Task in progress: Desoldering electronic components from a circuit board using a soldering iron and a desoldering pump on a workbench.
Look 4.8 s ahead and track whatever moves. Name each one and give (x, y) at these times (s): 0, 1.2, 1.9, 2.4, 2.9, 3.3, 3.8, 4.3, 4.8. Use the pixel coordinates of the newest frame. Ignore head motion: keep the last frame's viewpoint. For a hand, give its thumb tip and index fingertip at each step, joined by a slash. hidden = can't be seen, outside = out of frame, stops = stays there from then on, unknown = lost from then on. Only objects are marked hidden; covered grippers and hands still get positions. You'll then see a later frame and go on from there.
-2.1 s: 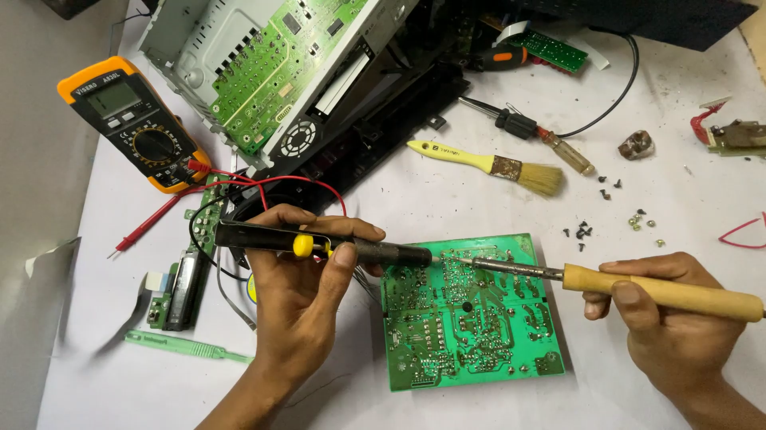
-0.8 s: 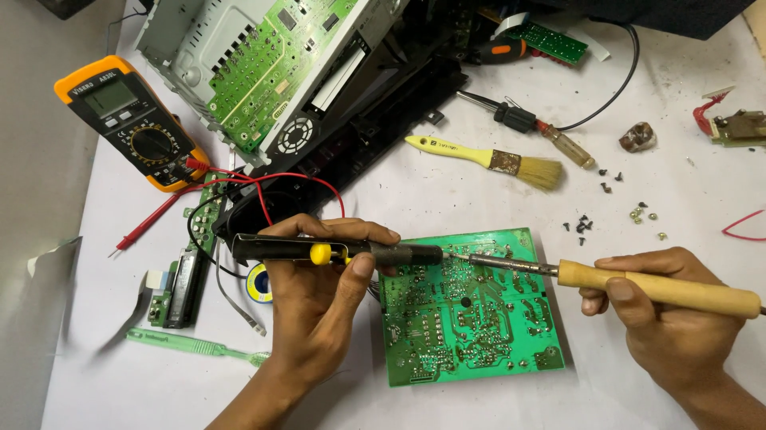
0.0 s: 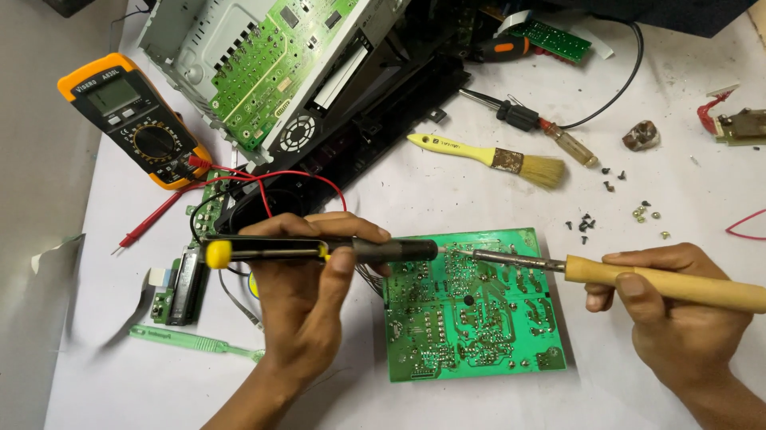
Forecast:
black and yellow desoldering pump: (326, 251) (159, 264) (298, 278) (153, 220) (149, 285) (144, 311) (213, 255) (312, 253) (333, 247)
wooden-handled soldering iron: (613, 276) (635, 260) (621, 277) (625, 274) (626, 272) (626, 271) (615, 276) stops
left hand: (342, 251)/(309, 247) (130, 276)/(154, 263) (299, 263)/(278, 250) (64, 197)/(166, 157) (116, 312)/(169, 317) (36, 340)/(196, 341) (259, 283)/(250, 248) (358, 266)/(311, 238) (357, 265)/(334, 233)
right hand: (624, 268)/(619, 262) (683, 250)/(665, 252) (635, 268)/(629, 265) (645, 265)/(632, 261) (653, 262)/(637, 260) (652, 261)/(638, 258) (629, 270)/(621, 262) stops

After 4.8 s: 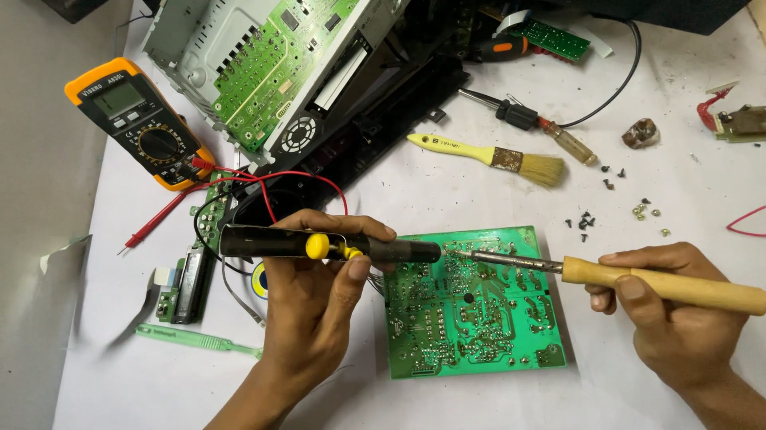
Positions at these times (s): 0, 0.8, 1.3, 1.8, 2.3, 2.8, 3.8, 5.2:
black and yellow desoldering pump: (332, 246) (348, 251) (349, 252) (351, 252) (341, 251) (155, 223) (189, 228) (343, 249)
wooden-handled soldering iron: (610, 277) (611, 278) (611, 279) (611, 278) (609, 277) (627, 267) (625, 269) (613, 278)
left hand: (356, 264)/(333, 233) (370, 266)/(349, 236) (371, 266)/(350, 236) (373, 267)/(356, 238) (362, 261)/(347, 243) (124, 219)/(122, 171) (212, 256)/(198, 196) (362, 265)/(338, 246)
right hand: (626, 272)/(619, 262) (624, 272)/(620, 264) (623, 273)/(618, 265) (623, 272)/(616, 264) (622, 272)/(615, 263) (669, 262)/(653, 258) (659, 260)/(642, 255) (630, 272)/(621, 264)

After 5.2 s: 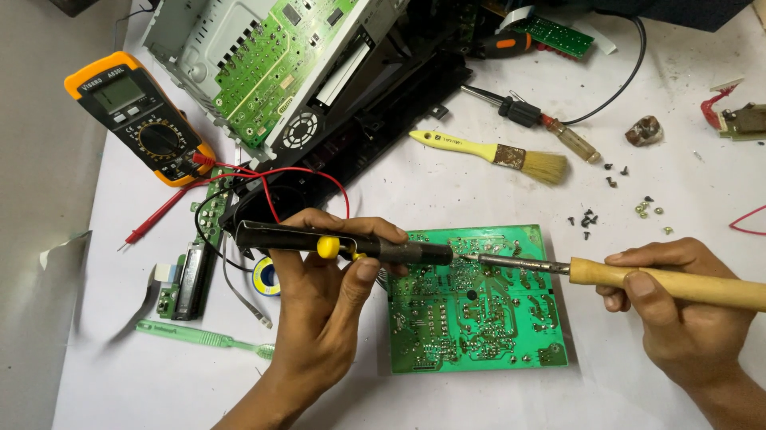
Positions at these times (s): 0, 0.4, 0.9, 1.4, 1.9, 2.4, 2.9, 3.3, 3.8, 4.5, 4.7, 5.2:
black and yellow desoldering pump: (346, 245) (355, 247) (355, 246) (210, 235) (153, 239) (211, 261) (203, 234) (267, 238) (287, 232) (132, 241) (153, 263) (145, 267)
wooden-handled soldering iron: (615, 276) (616, 277) (615, 277) (629, 268) (618, 241) (573, 217) (620, 261) (621, 266) (617, 253) (629, 245) stops
left hand: (365, 261)/(341, 242) (376, 262)/(349, 241) (374, 260)/(350, 242) (186, 238)/(183, 193) outside/(151, 279) (193, 264)/(208, 273) (240, 238)/(207, 208) (269, 255)/(270, 234) (295, 232)/(280, 210) outside/(150, 278) (78, 265)/(171, 301) (65, 268)/(184, 268)
right hand: (633, 270)/(623, 262) (634, 272)/(624, 262) (631, 271)/(625, 263) (663, 263)/(643, 258) (665, 238)/(640, 232) (617, 220)/(588, 214) (652, 258)/(631, 246) (641, 267)/(632, 253) (635, 250)/(619, 242) (661, 242)/(643, 238) stops

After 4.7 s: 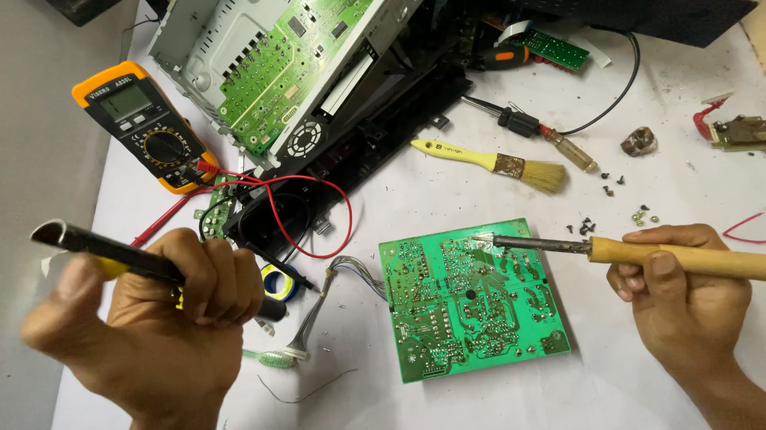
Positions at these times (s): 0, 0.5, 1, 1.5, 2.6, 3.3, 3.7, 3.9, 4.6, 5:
black and yellow desoldering pump: (165, 270) (160, 274) (200, 238) (163, 290) (216, 231) (151, 282) (225, 236) (270, 239) (343, 231) (345, 232)
wooden-handled soldering iron: (627, 253) (628, 254) (624, 256) (625, 255) (622, 252) (621, 253) (609, 255) (602, 258) (598, 263) (597, 263)
left hand: (96, 273)/(181, 308) (87, 275)/(195, 275) (201, 259)/(233, 228) outside/(172, 308) (235, 252)/(240, 221) (134, 295)/(155, 272) (251, 248)/(203, 191) (274, 244)/(262, 215) (356, 242)/(332, 224) (358, 241)/(334, 224)
right hand: (657, 253)/(640, 247) (660, 253)/(640, 248) (655, 255)/(636, 248) (654, 252)/(635, 247) (646, 250)/(628, 245) (644, 251)/(628, 246) (626, 254)/(619, 245) (620, 259)/(616, 246) (614, 266)/(611, 250) (610, 265)/(607, 251)

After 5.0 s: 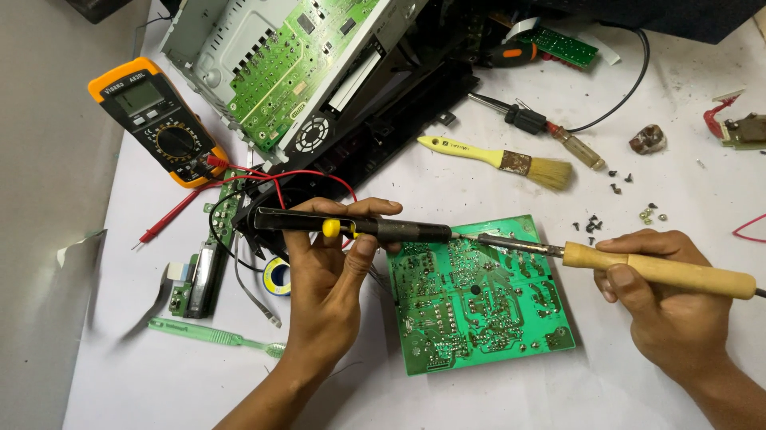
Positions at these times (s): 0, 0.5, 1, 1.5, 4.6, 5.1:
black and yellow desoldering pump: (353, 227) (354, 226) (355, 227) (355, 226) (218, 262) (240, 257)
wooden-handled soldering iron: (604, 262) (604, 261) (604, 261) (603, 261) outside (711, 199)
left hand: (366, 236)/(342, 219) (368, 235)/(344, 219) (368, 237)/(344, 220) (370, 235)/(344, 219) (93, 214)/(210, 295) (135, 205)/(230, 288)
right hand: (618, 264)/(615, 249) (619, 265)/(614, 249) (618, 266)/(613, 248) (618, 265)/(613, 247) outside outside/(734, 197)

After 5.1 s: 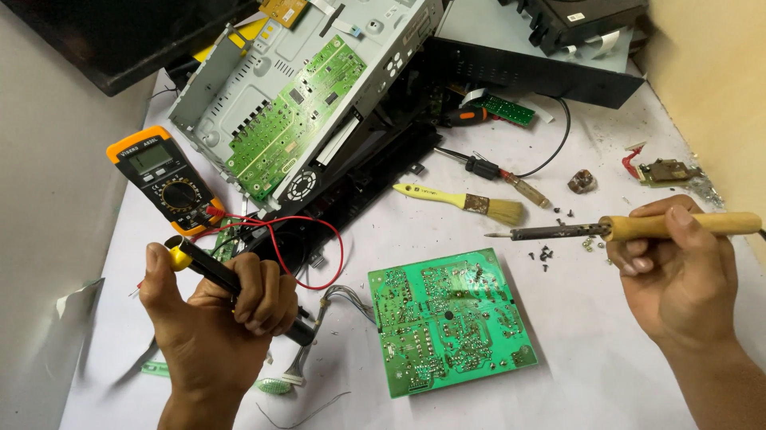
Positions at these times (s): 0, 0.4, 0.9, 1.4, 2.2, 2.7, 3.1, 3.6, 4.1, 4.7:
black and yellow desoldering pump: (243, 290) (248, 291) (232, 284) (245, 267) (248, 268) (243, 283) (234, 275) (246, 261) (237, 265) (232, 287)
wooden-handled soldering iron: (625, 228) (608, 251) (590, 253) (587, 253) stops
left hand: (161, 249)/(233, 319) (167, 249)/(238, 321) (221, 276)/(230, 272) (235, 261)/(239, 239) (218, 245)/(260, 248) (223, 266)/(254, 287) (224, 261)/(243, 263) (234, 241)/(237, 217) (217, 244)/(229, 234) (219, 283)/(232, 274)
right hand: (673, 211)/(642, 226) (655, 239)/(628, 243) (639, 239)/(616, 247) (635, 240)/(609, 242) (632, 238)/(612, 245) (632, 238)/(610, 246) (634, 237)/(612, 244) (631, 240)/(609, 246) stops

